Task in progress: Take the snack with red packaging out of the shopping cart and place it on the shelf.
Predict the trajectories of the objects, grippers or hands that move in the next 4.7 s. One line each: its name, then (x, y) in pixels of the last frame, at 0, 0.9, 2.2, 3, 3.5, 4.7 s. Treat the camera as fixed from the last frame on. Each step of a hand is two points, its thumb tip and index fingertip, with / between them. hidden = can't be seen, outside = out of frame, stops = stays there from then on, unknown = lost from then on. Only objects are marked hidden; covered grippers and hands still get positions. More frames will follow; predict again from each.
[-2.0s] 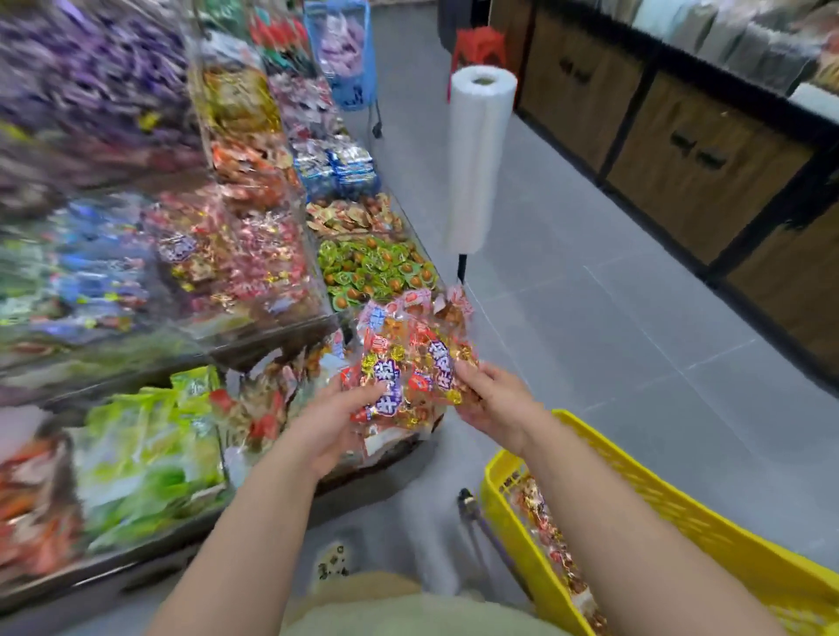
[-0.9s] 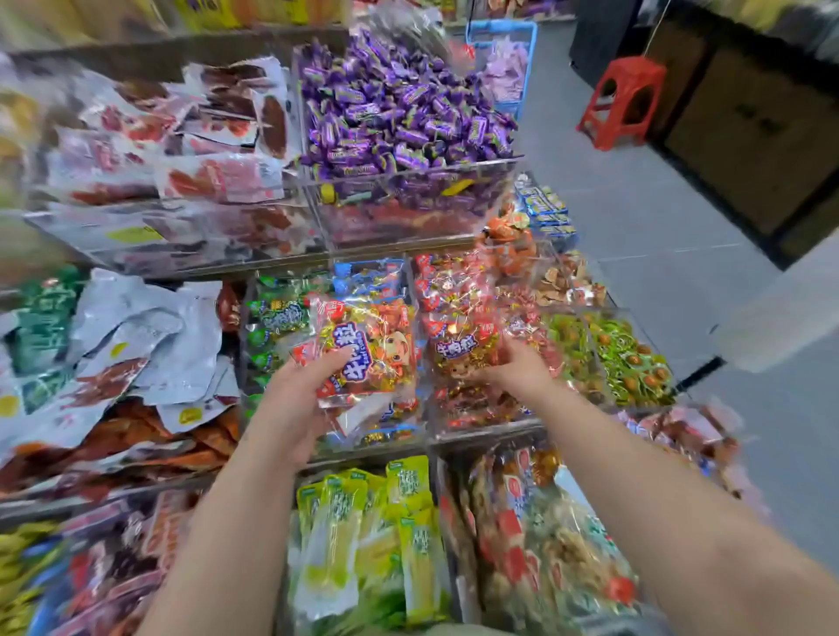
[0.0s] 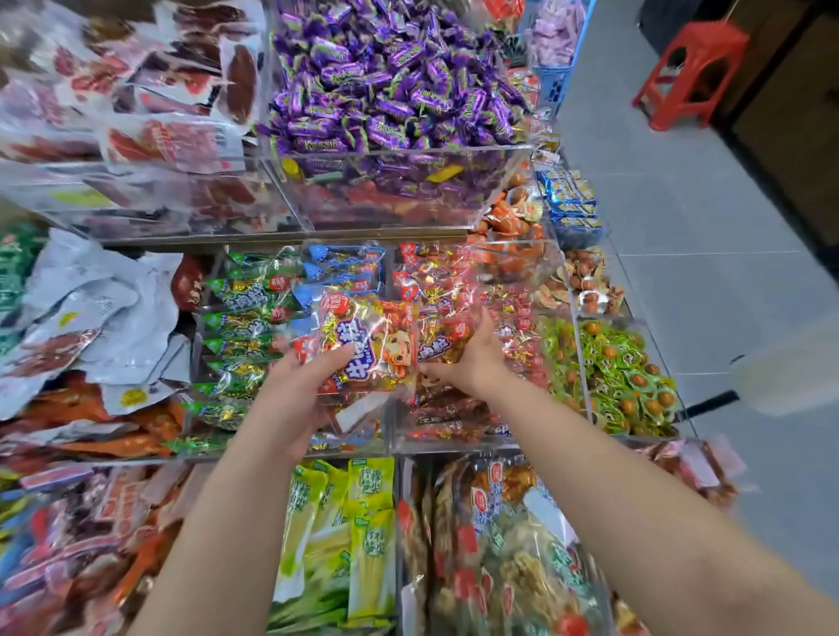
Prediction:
red beef snack packet: (443, 338) (440, 312) hidden hidden hidden hidden
red beef snack packet: (367, 344) (445, 368) hidden hidden hidden hidden
red beef snack packet: (359, 404) (347, 326) (429, 372) (437, 371) (438, 376) (436, 336)
left hand: (352, 350)/(354, 346) (331, 280)/(316, 289) (426, 348)/(434, 333) (437, 404)/(397, 306) (431, 406)/(395, 311) (424, 395)/(388, 302)
right hand: (414, 363)/(480, 304) (443, 380)/(472, 340) (410, 424)/(426, 374) (444, 392)/(482, 354) (437, 412)/(462, 324) (425, 342)/(477, 288)

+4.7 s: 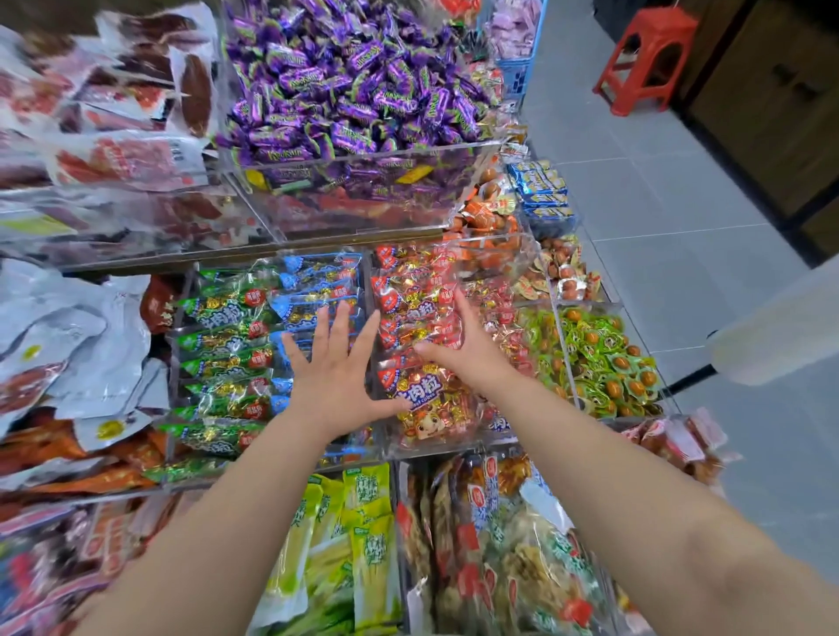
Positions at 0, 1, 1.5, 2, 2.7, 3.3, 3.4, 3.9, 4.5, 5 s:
left hand: (413, 399)/(369, 308) (455, 569)/(435, 577) outside outside outside outside outside (753, 632)/outside outside outside
right hand: (409, 345)/(457, 286) outside outside outside outside outside outside outside outside outside

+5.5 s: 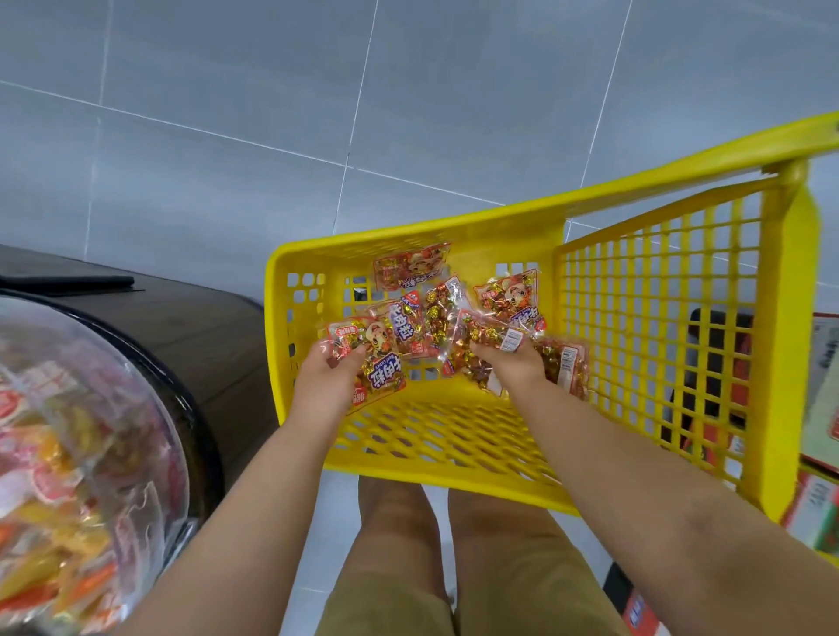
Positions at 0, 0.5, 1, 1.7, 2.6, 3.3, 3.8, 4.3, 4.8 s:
red beef snack packet: (482, 349) (390, 353) (383, 368) (364, 389) outside outside hidden hidden hidden
red beef snack packet: (510, 300) (510, 300) (504, 305) (559, 338) outside outside hidden outside hidden
left hand: (362, 340)/(358, 331) (376, 306)/(395, 313) (368, 332)/(355, 321) (357, 356)/(349, 351) outside unknown
right hand: (469, 340)/(504, 337) (408, 395)/(387, 357) (497, 299)/(537, 300) (552, 358)/(576, 328) outside outside unknown

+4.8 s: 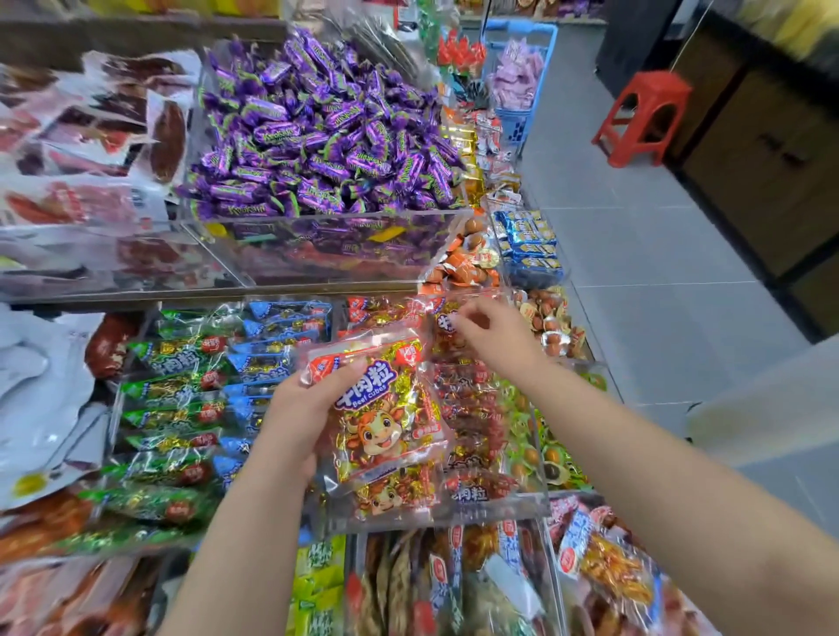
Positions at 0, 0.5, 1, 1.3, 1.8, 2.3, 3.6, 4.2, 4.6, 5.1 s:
red beef snack packet: hidden (382, 387) (361, 401) (359, 405) (383, 398) (463, 355) (462, 340) (464, 343) (464, 343) hidden
red beef snack packet: (378, 409) (473, 370) (466, 330) (462, 336) (461, 335) hidden hidden hidden hidden hidden
left hand: (370, 371)/(362, 368) (356, 352)/(356, 360) (333, 366)/(340, 375) (334, 369)/(341, 382) (349, 368)/(372, 363) (382, 386)/(373, 382) (409, 451)/(360, 353) (414, 499)/(424, 521) outside outside
right hand: (450, 315)/(455, 324) (477, 373)/(496, 356) (468, 346)/(511, 282) (491, 346)/(484, 285) (475, 357)/(470, 331) (477, 360)/(491, 357) (448, 375)/(444, 302) (509, 500)/(507, 482) outside outside

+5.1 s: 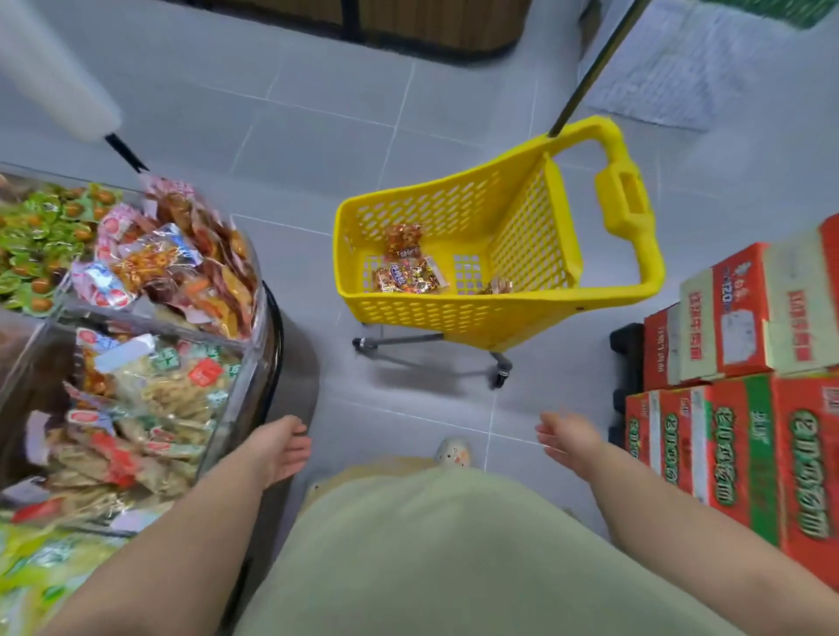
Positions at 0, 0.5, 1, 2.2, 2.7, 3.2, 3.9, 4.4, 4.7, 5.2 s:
red beef snack packet: (392, 278) (392, 278) (392, 278) (378, 274) (408, 260) (391, 263) (385, 265) hidden hidden hidden
red beef snack packet: (422, 274) (422, 274) (422, 274) (422, 274) (422, 274) (418, 277) (418, 247) (384, 257) (384, 262) (377, 247)
red beef snack packet: (402, 240) (402, 240) (402, 240) (402, 240) (402, 240) (402, 240) (402, 240) (402, 240) (404, 241) (426, 243)
left hand: (304, 424)/(311, 431) (349, 347)/(352, 353) (339, 240)/(336, 241) (340, 256)/(344, 260) (396, 241)/(375, 224) (393, 268)/(386, 269) (384, 265)/(378, 274) (379, 250)/(376, 254) (378, 257)/(372, 260) (373, 243)/(365, 243)
right hand: (542, 420)/(539, 424) (515, 344)/(511, 343) (484, 240)/(481, 241) (382, 286)/(396, 291) (418, 271)/(417, 269) (422, 280)/(446, 277) (428, 264)/(430, 266) (403, 252)/(406, 246) (402, 243)/(421, 237) (428, 251)/(433, 252)

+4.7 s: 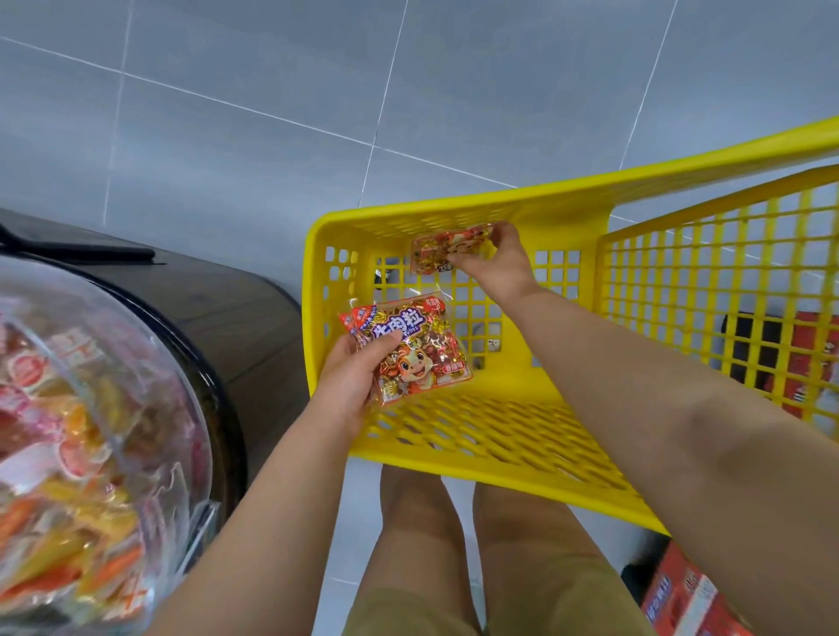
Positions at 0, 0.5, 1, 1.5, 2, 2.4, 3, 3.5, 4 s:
red beef snack packet: (412, 348) (396, 376) outside outside outside hidden hidden hidden hidden
red beef snack packet: (451, 248) (500, 309) (520, 495) outside outside hidden hidden hidden hidden
left hand: (400, 332)/(387, 324) (388, 362)/(370, 342) outside outside outside unknown
right hand: (447, 254)/(483, 227) (501, 318)/(510, 311) (570, 468)/(541, 450) outside outside unknown

